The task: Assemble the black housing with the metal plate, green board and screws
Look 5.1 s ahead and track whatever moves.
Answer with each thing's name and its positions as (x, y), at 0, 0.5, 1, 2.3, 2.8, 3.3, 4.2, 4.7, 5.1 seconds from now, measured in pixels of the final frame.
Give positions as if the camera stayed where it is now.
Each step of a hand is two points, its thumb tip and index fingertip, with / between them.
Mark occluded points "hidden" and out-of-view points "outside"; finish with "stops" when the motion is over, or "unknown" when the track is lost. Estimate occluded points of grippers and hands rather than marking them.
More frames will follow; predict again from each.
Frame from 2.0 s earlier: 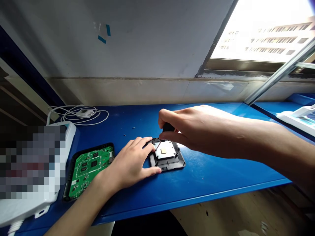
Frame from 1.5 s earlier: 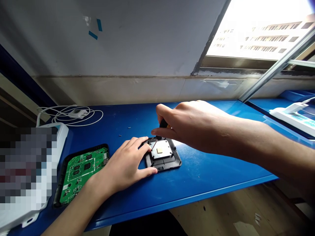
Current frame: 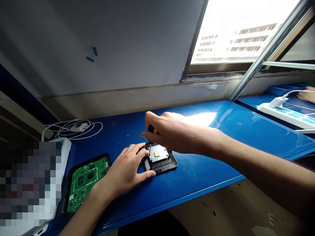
black and yellow screwdriver: (152, 130) (180, 126) (179, 144) (185, 149) (182, 148) (181, 148) (182, 147) (169, 138) (169, 138)
green circuit board: (88, 179) (88, 179) (88, 179) (88, 179) (88, 179) (97, 187) (134, 165) stops
black housing tray: (87, 182) (87, 182) (87, 182) (87, 182) (87, 182) (97, 190) (134, 166) stops
left hand: (152, 171)/(149, 157) (152, 171)/(151, 158) (149, 171)/(150, 159) (145, 172)/(147, 157) (124, 176)/(123, 147) (91, 208)/(98, 162) (135, 180)/(123, 144) (135, 185)/(127, 144) (135, 186)/(124, 143)
right hand: (146, 133)/(150, 130) (170, 108)/(176, 121) (163, 129)/(168, 135) (162, 131)/(166, 131) (162, 130)/(166, 131) (163, 129)/(166, 131) (164, 127)/(170, 130) (159, 185)/(146, 153) (158, 176)/(148, 159)

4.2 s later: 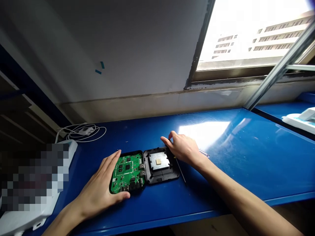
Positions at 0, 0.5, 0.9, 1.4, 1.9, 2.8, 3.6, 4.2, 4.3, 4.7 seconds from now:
black and yellow screwdriver: (177, 161) (153, 150) stops
green circuit board: (128, 172) (126, 173) (127, 174) (126, 173) (125, 173) (131, 156) (137, 150) stops
black housing tray: (127, 174) (125, 175) (126, 176) (126, 177) (126, 178) (122, 180) (124, 183) stops
left hand: (128, 188)/(120, 151) (125, 193)/(123, 151) (126, 195)/(121, 150) (125, 194)/(122, 153) (125, 195)/(119, 153) (127, 193)/(112, 147) (134, 164)/(124, 133) (138, 167)/(122, 134) (137, 166)/(122, 134) (138, 166)/(127, 136)
right hand: (162, 136)/(170, 140) (147, 199)/(140, 163) (150, 188)/(141, 169) (150, 191)/(141, 168) (144, 176)/(135, 158) (151, 163)/(153, 132) (154, 164)/(156, 128) (151, 161)/(155, 127) (151, 161)/(155, 126) (150, 163)/(151, 130)

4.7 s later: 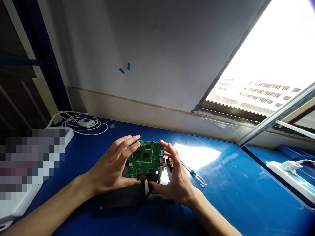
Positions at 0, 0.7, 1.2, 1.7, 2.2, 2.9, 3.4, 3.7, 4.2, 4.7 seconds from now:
green circuit board: (146, 161) (138, 167) (142, 173) (144, 159) (146, 157) (146, 162) (144, 169) (141, 169) (136, 173) (137, 164)
left hand: (138, 177)/(142, 143) (141, 184)/(135, 139) (145, 201)/(139, 144) (140, 177)/(137, 136) (135, 172)/(140, 140) (136, 172)/(146, 144) (139, 181)/(149, 150) (140, 194)/(142, 143) (143, 215)/(138, 139) (133, 181)/(133, 140)
right hand: (152, 177)/(169, 145) (144, 192)/(168, 144) (144, 194)/(160, 146) (150, 178)/(169, 140) (154, 175)/(170, 140) (153, 178)/(169, 144) (149, 188)/(165, 150) (148, 185)/(158, 146) (145, 191)/(153, 149) (150, 179)/(160, 144)

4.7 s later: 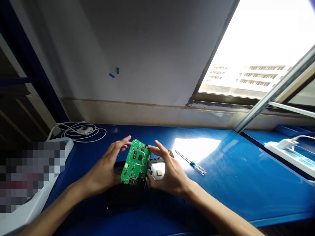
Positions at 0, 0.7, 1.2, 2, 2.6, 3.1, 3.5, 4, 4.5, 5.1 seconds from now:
black cover with metal plate: (159, 173) (159, 173) (159, 173) (159, 173) (159, 173) (159, 173) (159, 175) (163, 167) (165, 171) (163, 171)
green circuit board: (136, 163) (134, 173) (130, 178) (128, 179) (127, 182) (126, 185) (125, 189) (126, 190) (131, 198) (131, 198)
black housing tray: (126, 192) (121, 191) (120, 193) (123, 191) (124, 187) (125, 188) (123, 191) (124, 191) (130, 203) (130, 203)
left hand: (134, 179)/(129, 141) (113, 207)/(113, 161) (111, 214)/(112, 163) (112, 211)/(116, 158) (113, 211)/(117, 160) (111, 215)/(120, 176) (107, 217)/(118, 180) (114, 218)/(119, 177) (131, 204)/(134, 162) (146, 209)/(152, 149)
right hand: (151, 175)/(155, 141) (150, 176)/(144, 149) (148, 183)/(140, 157) (148, 185)/(139, 162) (146, 187)/(137, 161) (150, 171)/(144, 160) (159, 204)/(150, 157) (155, 188)/(151, 146) (150, 197)/(151, 145) (147, 200)/(149, 148)

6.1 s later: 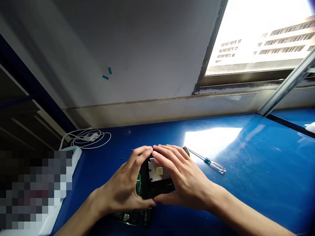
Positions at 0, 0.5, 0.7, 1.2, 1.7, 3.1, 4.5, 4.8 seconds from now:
black cover with metal plate: (159, 174) (157, 174) (154, 171) (155, 168) (154, 167) (159, 174) (152, 183) (153, 184)
black housing tray: (134, 216) (134, 216) (134, 216) (134, 216) (134, 216) (134, 216) (129, 197) (134, 189)
left hand: (153, 202)/(153, 149) (151, 195)/(152, 151) (149, 191)/(149, 151) (147, 185)/(147, 150) (146, 185)/(147, 150) (156, 195)/(150, 151) (118, 226)/(130, 165) (144, 219)/(137, 156)
right hand: (155, 193)/(151, 152) (158, 203)/(151, 150) (160, 191)/(155, 144) (165, 178)/(162, 140) (164, 180)/(160, 142) (161, 212)/(171, 152) (156, 215)/(144, 160) (159, 218)/(144, 162)

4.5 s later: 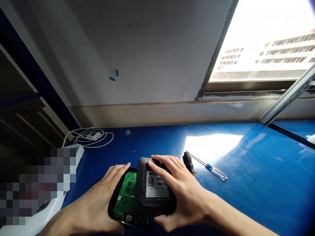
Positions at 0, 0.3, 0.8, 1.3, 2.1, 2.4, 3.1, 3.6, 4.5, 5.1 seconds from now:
black and yellow screwdriver: (190, 165) (190, 165) (190, 165) (190, 165) (190, 165) (190, 165) (190, 165) (184, 153) (175, 146) (180, 145)
black cover with metal plate: (157, 186) (155, 186) (156, 186) (155, 187) (156, 187) (156, 186) (156, 188) (161, 211) (157, 204) (149, 190)
black housing tray: (129, 199) (135, 191) (138, 195) (137, 198) (152, 206) (154, 207) (158, 211) (180, 213) (176, 209) (152, 216)
small screw: hidden hidden hidden hidden hidden hidden hidden (140, 166) (153, 166) (157, 169)
left hand: (118, 228)/(132, 166) (144, 223)/(139, 158) (147, 220)/(139, 160) (152, 220)/(146, 164) (151, 214)/(146, 164) (147, 203)/(146, 165) (148, 207)/(148, 169) (150, 234)/(153, 198) outside/(150, 188) (146, 188)/(150, 178)
right hand: (157, 219)/(147, 163) (159, 222)/(146, 165) (161, 223)/(146, 167) (161, 220)/(146, 167) (159, 220)/(149, 166) (157, 225)/(148, 166) (163, 163)/(164, 150) (179, 149)/(176, 137) (181, 142)/(184, 135) (183, 139)/(184, 132)

